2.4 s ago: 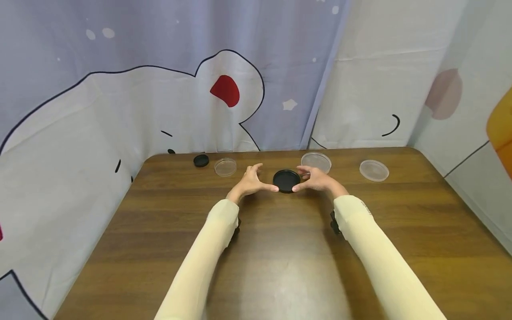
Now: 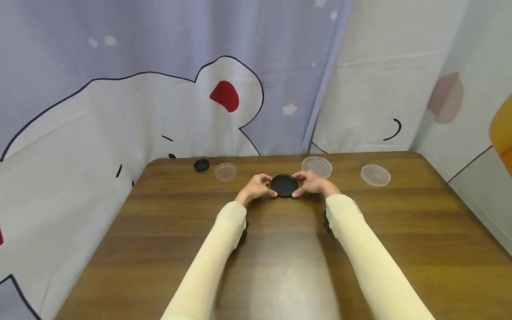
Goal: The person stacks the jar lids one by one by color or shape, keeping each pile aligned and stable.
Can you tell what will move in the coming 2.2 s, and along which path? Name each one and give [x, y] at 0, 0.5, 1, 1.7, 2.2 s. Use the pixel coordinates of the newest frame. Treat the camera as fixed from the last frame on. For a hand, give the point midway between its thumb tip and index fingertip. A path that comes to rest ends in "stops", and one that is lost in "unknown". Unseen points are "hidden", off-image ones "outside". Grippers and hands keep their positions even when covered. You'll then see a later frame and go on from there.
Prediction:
large black lid: [284, 185] [283, 185] [281, 183] [270, 174] [255, 182]
left hand: [272, 187] [272, 187] [271, 184] [259, 175] [243, 184]
right hand: [289, 185] [288, 184] [287, 182] [276, 175] [263, 181]

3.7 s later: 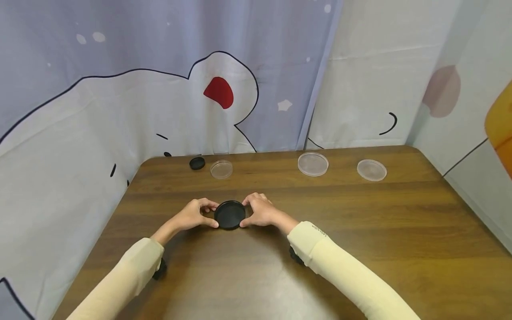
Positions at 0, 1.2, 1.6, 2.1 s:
left hand: [217, 214] [198, 192] [186, 171] [180, 163]
right hand: [239, 213] [240, 195] [230, 179] [219, 160]

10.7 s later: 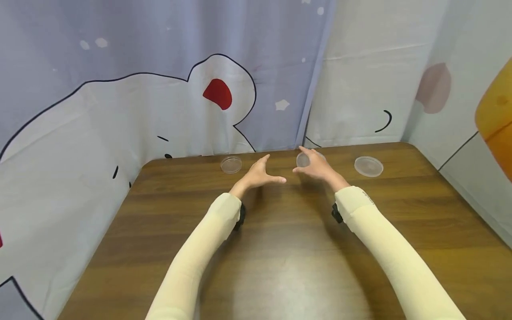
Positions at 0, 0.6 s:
right hand: [293, 158] [327, 156]

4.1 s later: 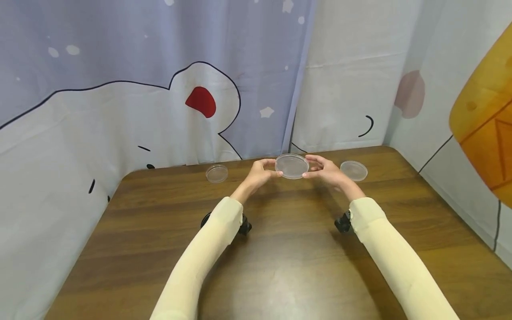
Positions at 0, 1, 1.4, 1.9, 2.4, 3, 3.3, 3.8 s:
large clear plastic lid: [292, 166] [283, 202] [283, 209] [281, 212] stops
left hand: [277, 168] [266, 205] [266, 212] [264, 216] [263, 216] [264, 215] [267, 196] [300, 176]
right hand: [300, 165] [293, 199] [291, 206] [289, 209] [288, 211] [289, 209] [295, 198] [320, 176]

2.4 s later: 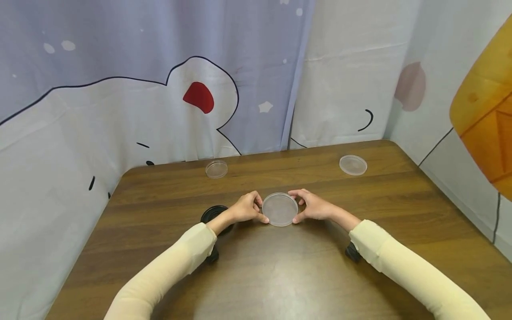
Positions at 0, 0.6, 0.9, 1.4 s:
left hand: [262, 212] [262, 210] [266, 192] [298, 171]
right hand: [287, 206] [288, 204] [293, 193] [318, 172]

